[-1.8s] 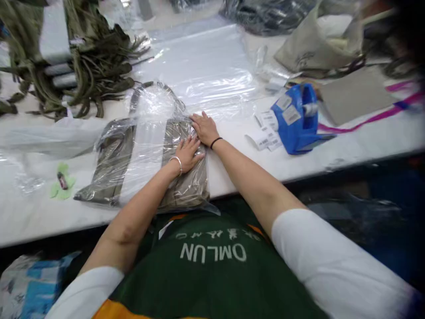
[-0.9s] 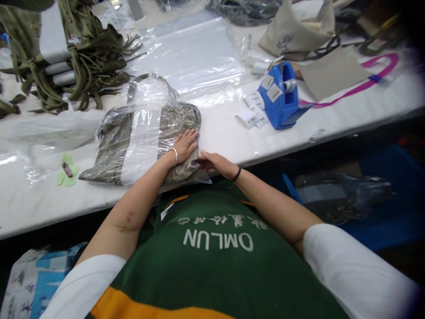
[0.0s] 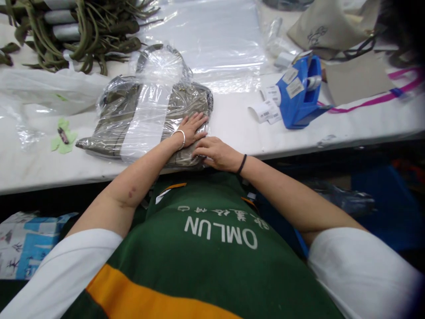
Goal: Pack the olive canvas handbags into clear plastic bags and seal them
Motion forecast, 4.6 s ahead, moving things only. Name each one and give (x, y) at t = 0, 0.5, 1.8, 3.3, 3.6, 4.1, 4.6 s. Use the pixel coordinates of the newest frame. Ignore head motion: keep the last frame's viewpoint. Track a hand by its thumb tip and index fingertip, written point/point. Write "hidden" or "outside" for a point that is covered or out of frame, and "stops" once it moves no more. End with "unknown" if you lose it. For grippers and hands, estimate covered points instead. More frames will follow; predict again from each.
olive handbag in clear plastic bag: (149, 121) (150, 120) (156, 122) (163, 119) (158, 124) stops
piece of clear tape: hidden hidden hidden hidden hidden (329, 108) (219, 146)
left hand: (206, 134)/(208, 118) (207, 123)/(207, 109) (197, 164)/(205, 153) (206, 160)/(216, 151) (206, 160)/(219, 152) (207, 161)/(218, 152) (207, 162)/(215, 152)
right hand: (203, 161)/(194, 160) (207, 148)/(203, 155) (204, 141)/(210, 147) (221, 151)/(222, 145) (357, 89)/(346, 91) (335, 109)/(330, 112) (225, 145)/(228, 148)

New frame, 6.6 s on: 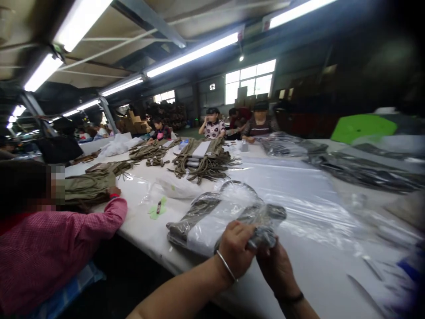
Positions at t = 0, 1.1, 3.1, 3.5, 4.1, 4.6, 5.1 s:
olive handbag in clear plastic bag: (219, 223) (228, 234) hidden hidden hidden hidden hidden
olive canvas handbag with white paper band: (201, 149) (201, 149) (201, 149) (201, 149) (201, 149) (203, 149) (213, 151)
left hand: (260, 241)/(262, 226) (235, 256)/(234, 238) outside (228, 238)/(230, 234) (198, 177)/(199, 174) (199, 164)/(198, 164) (218, 139)/(218, 138)
right hand: (272, 234)/(262, 234) (260, 270)/(266, 251) unknown

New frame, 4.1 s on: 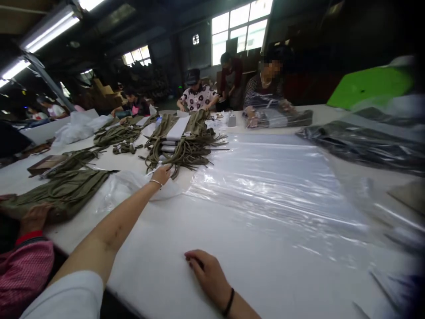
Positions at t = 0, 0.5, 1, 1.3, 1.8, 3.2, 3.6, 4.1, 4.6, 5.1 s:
olive canvas handbag with white paper band: (178, 128) (181, 128) (188, 134) (214, 239) (223, 272) (246, 305) (245, 318) (253, 314) (245, 314) (246, 315)
left hand: (170, 171)/(172, 165) (172, 152)/(171, 152) (184, 118)/(184, 117) outside/(234, 306) (169, 258)/(164, 239) (183, 241)/(184, 230) (193, 230)/(196, 219) (193, 235)/(199, 228) (182, 317)/(180, 292) outside/(170, 299)
right hand: (192, 258)/(186, 256) (195, 256)/(189, 252) (210, 246)/(206, 238) (295, 257)/(274, 250) outside/(375, 318) (194, 257)/(195, 253) (196, 224)/(202, 206) (196, 209)/(200, 211) (194, 206)/(200, 208) (193, 205)/(200, 207)

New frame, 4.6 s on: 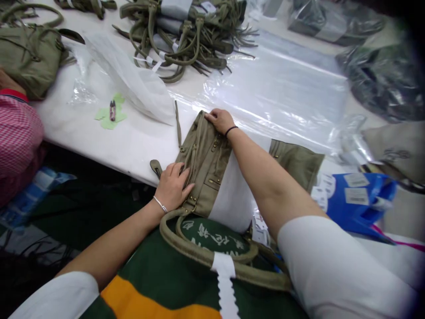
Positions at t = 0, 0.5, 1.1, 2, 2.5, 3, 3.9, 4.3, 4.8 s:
olive canvas handbag with white paper band: (238, 184) (237, 185) (240, 183) (239, 183) (242, 180) (242, 179) (235, 175) (229, 177) (230, 178)
left hand: (195, 184)/(193, 172) (190, 186)/(187, 174) (186, 172)/(183, 167) (196, 153)/(196, 138) (173, 148)/(180, 136) (168, 173)/(174, 171) (203, 137)/(204, 123) (205, 136)/(204, 121) (200, 137)/(198, 121)
right hand: (205, 114)/(209, 119) (205, 112)/(209, 118) (204, 112)/(209, 118) (201, 111)/(204, 115) (195, 107)/(200, 117) (196, 107)/(201, 117) (199, 105)/(201, 112) (345, 146)/(346, 142) (298, 171)/(295, 167)

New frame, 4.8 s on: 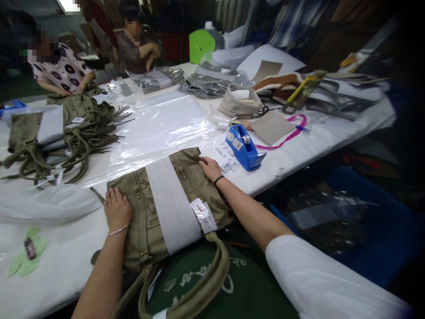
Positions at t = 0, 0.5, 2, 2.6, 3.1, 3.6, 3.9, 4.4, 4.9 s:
olive canvas handbag with white paper band: (171, 204) (173, 208) (175, 209) (174, 208) (179, 205) (180, 203) (179, 204) (175, 202) (179, 200)
left hand: (126, 198)/(116, 189) (128, 202)/(118, 187) (196, 153)/(194, 152) (200, 155)/(193, 154) (200, 153)/(193, 153) unknown
right hand: (199, 161)/(198, 160) (198, 158)/(196, 161) (198, 165)/(195, 164) (202, 163)/(200, 162) (214, 198)/(216, 185) (217, 206)/(215, 199) (228, 198)/(223, 190) (213, 197)/(212, 197) (216, 191)/(216, 193)

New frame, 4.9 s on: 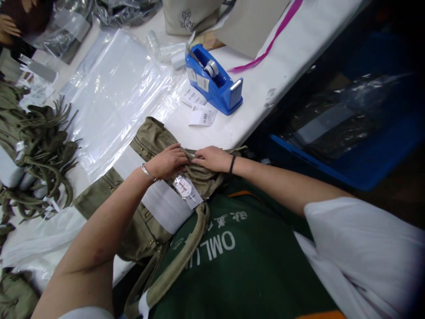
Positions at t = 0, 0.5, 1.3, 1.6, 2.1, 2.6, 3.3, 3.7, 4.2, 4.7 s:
left hand: (188, 170)/(192, 169) (192, 167)/(190, 167) (178, 178)/(181, 174) (171, 183)/(178, 177) (177, 174)/(179, 171) (178, 174)/(191, 166) (191, 172)/(192, 169) (192, 171)/(188, 169) (188, 161)/(182, 158) (161, 146)/(157, 139)
right hand: (194, 160)/(197, 161) (199, 173)/(199, 172) (184, 165)/(186, 171) (180, 177)/(180, 175) (190, 152)/(188, 150) (194, 170)/(197, 164) (197, 165)/(196, 162) (196, 177)/(201, 172) (195, 164)/(195, 157) (191, 167)/(192, 167)

